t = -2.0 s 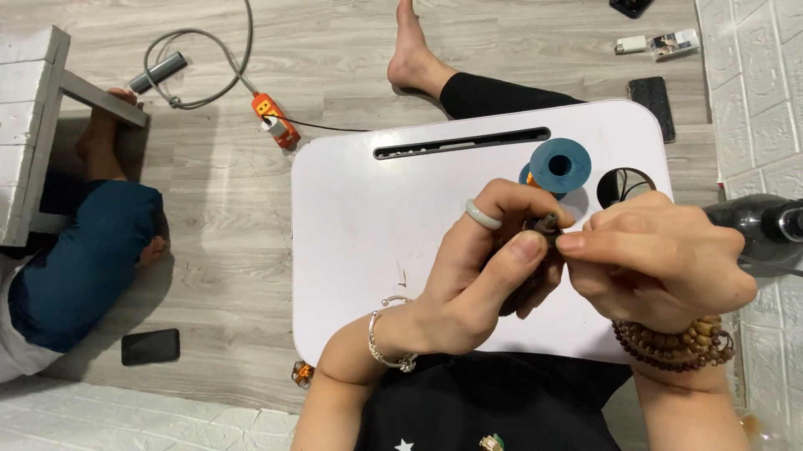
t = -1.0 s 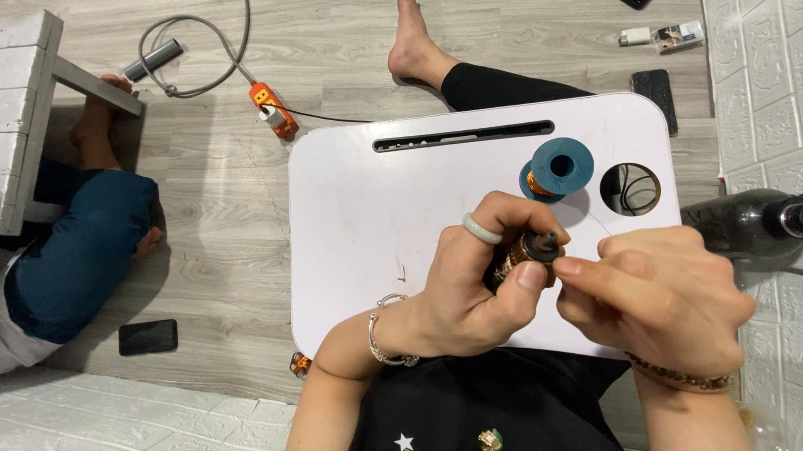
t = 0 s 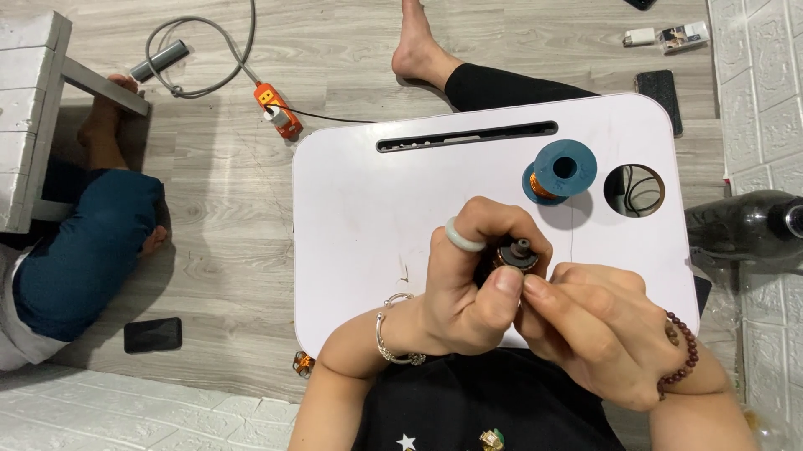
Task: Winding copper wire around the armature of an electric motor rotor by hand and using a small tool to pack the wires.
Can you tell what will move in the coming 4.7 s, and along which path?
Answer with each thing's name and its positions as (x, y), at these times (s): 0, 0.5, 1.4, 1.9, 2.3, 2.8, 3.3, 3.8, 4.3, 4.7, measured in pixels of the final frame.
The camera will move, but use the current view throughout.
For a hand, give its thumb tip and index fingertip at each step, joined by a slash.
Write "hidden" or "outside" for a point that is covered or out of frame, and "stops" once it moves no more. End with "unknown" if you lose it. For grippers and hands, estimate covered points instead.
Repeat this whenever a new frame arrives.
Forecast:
electric motor rotor: (509, 258) (503, 252) (519, 232) (511, 224) (513, 223) (521, 216) (508, 220) (510, 213) (500, 210) (487, 210)
left hand: (514, 275)/(533, 243) (508, 266)/(522, 233) (520, 245)/(542, 204) (522, 249)/(554, 174) (522, 251)/(556, 167) (511, 236)/(559, 159) (534, 246)/(549, 151) (499, 223)/(542, 152) (489, 221)/(531, 138) (504, 219)/(527, 159)
right hand: (519, 299)/(528, 288) (504, 288)/(517, 277) (521, 293)/(532, 242) (537, 301)/(525, 242) (548, 298)/(540, 240) (541, 277)/(541, 226) (554, 279)/(546, 227) (543, 287)/(529, 231) (530, 277)/(518, 213) (523, 284)/(505, 235)

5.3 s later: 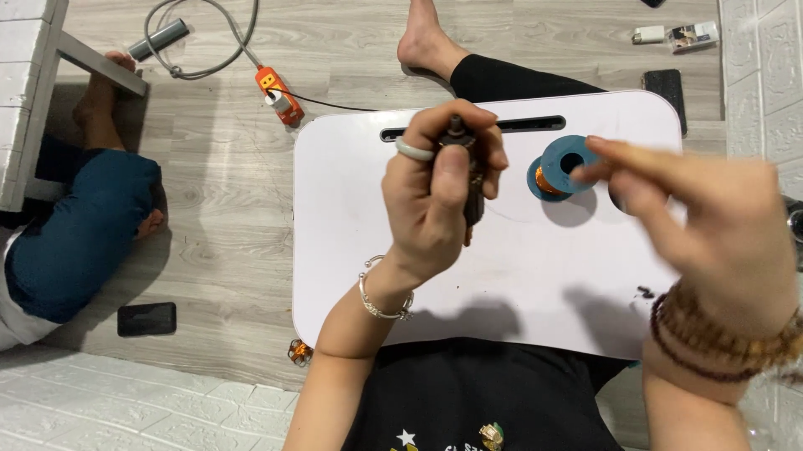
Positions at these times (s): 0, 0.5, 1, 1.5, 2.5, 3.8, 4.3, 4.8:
electric motor rotor: (467, 175) (410, 155) (267, 156) (408, 170) (470, 197) (496, 217) (496, 219) (493, 226)
blue spool of copper wire: (562, 168) (555, 167) (567, 144) (602, 137) stops
left hand: (461, 147)/(486, 120) (394, 120)/(414, 88) (215, 125)/(219, 92) (390, 139)/(399, 117) (472, 194)/(488, 171) (495, 225)/(537, 198) (497, 232)/(536, 196) (497, 238)/(524, 209)
right hand: (612, 189)/(591, 141) (560, 161)/(560, 161) (561, 147)/(588, 151) (489, 216)/(509, 156) (503, 223)/(505, 210) (518, 246)/(516, 222) (509, 253)/(514, 219) (517, 264)/(513, 232)

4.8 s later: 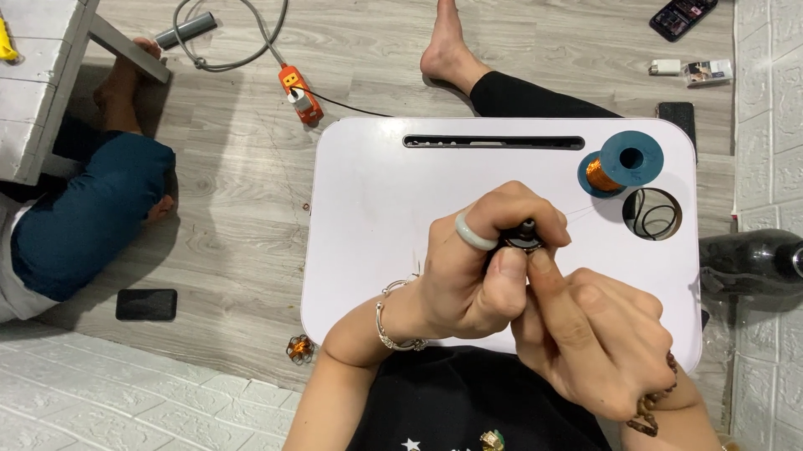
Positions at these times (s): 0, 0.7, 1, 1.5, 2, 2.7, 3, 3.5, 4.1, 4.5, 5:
electric motor rotor: (518, 241) (519, 239) (523, 237) (524, 234) (522, 253) (540, 260) (551, 260) (552, 264) (544, 267) stops
left hand: (521, 253)/(551, 227) (525, 250)/(550, 233) (523, 245)/(555, 226) (524, 243)/(560, 224) (543, 279)/(582, 227) (555, 281)/(603, 223) (557, 288)/(594, 200) (558, 297)/(579, 227) (541, 300)/(573, 237) (548, 296)/(582, 238) (540, 303)/(584, 235)
right hand: (535, 280)/(535, 249) (538, 283)/(534, 255) (536, 280)/(541, 246) (528, 288)/(545, 242) (564, 312)/(560, 265) (582, 287)/(607, 245) (584, 297)/(602, 228) (582, 299)/(556, 222) (573, 295)/(557, 226) (572, 296)/(560, 242) (556, 294)/(555, 242)

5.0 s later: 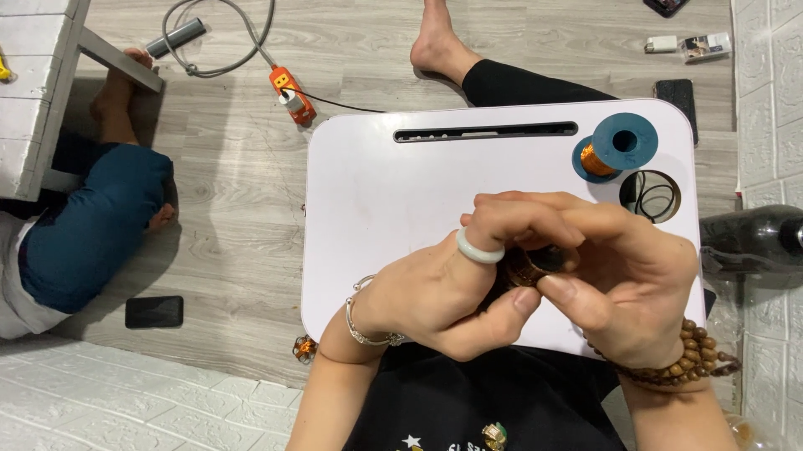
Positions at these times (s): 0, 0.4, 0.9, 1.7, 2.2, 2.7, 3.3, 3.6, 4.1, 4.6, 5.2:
left hand: (525, 300)/(565, 230) (533, 289)/(559, 228) (532, 285)/(544, 215) (530, 290)/(546, 215) (532, 288)/(543, 217) (533, 295)/(540, 226) stops
right hand: (544, 290)/(540, 238) (553, 283)/(544, 233) (547, 275)/(562, 276) (543, 308)/(558, 291) (544, 276)/(574, 264) (551, 294)/(571, 254) (556, 291)/(571, 251) (552, 291)/(559, 259) (558, 281)/(574, 268) (553, 288)/(562, 266) (553, 288)/(567, 269)

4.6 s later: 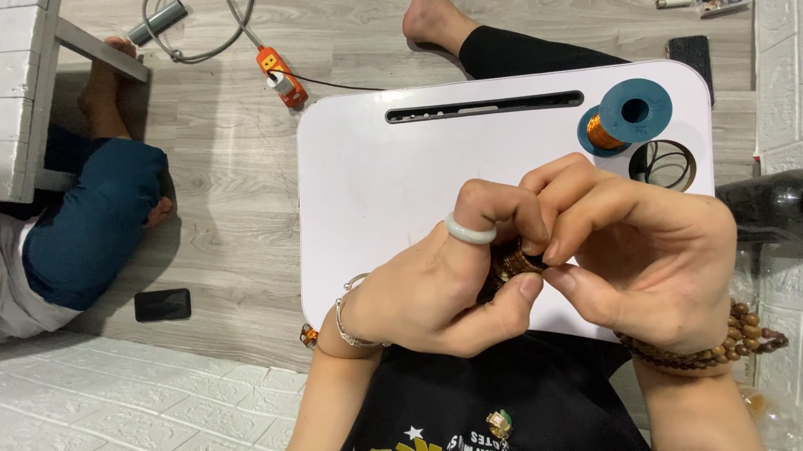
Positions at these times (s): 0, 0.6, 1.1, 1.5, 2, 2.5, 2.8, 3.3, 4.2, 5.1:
electric motor rotor: (512, 263) (511, 262) (515, 260) (515, 257) (517, 260) (523, 259) (525, 254) (530, 258) (522, 254) (510, 268)
left hand: (526, 285)/(532, 219) (522, 291)/(537, 223) (524, 289)/(538, 220) (525, 281)/(537, 216) (523, 288)/(539, 208) (518, 280)/(540, 218) (533, 278)/(529, 201) (545, 287)/(546, 217) (538, 280)/(549, 219) (525, 294)/(533, 220)
right hand: (550, 284)/(558, 262) (550, 282)/(564, 264) (550, 279)/(569, 261) (550, 276)/(568, 254) (554, 280)/(567, 255) (554, 276)/(583, 254) (564, 278)/(587, 240) (572, 277)/(600, 243) (563, 277)/(590, 239) (540, 302)/(570, 283)

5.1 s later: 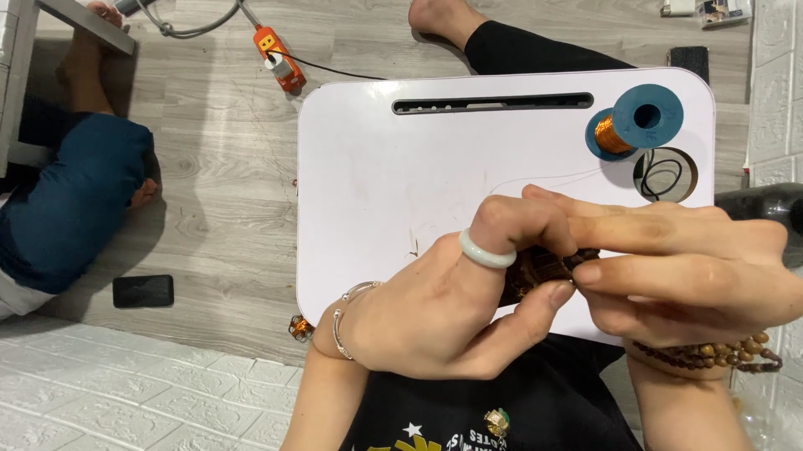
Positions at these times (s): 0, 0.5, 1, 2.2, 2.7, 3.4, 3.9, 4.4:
left hand: (550, 298)/(566, 223) (554, 298)/(566, 236) (553, 295)/(568, 247) (557, 292)/(572, 242) (552, 290)/(559, 249) (549, 290)/(571, 242) (545, 291)/(573, 236) (519, 284)/(568, 227)
right hand: (560, 306)/(592, 288) (558, 294)/(595, 288) (585, 279)/(627, 274) (582, 290)/(618, 273) (580, 291)/(608, 266) (579, 291)/(609, 259) (573, 281)/(600, 261) (569, 271)/(593, 251)

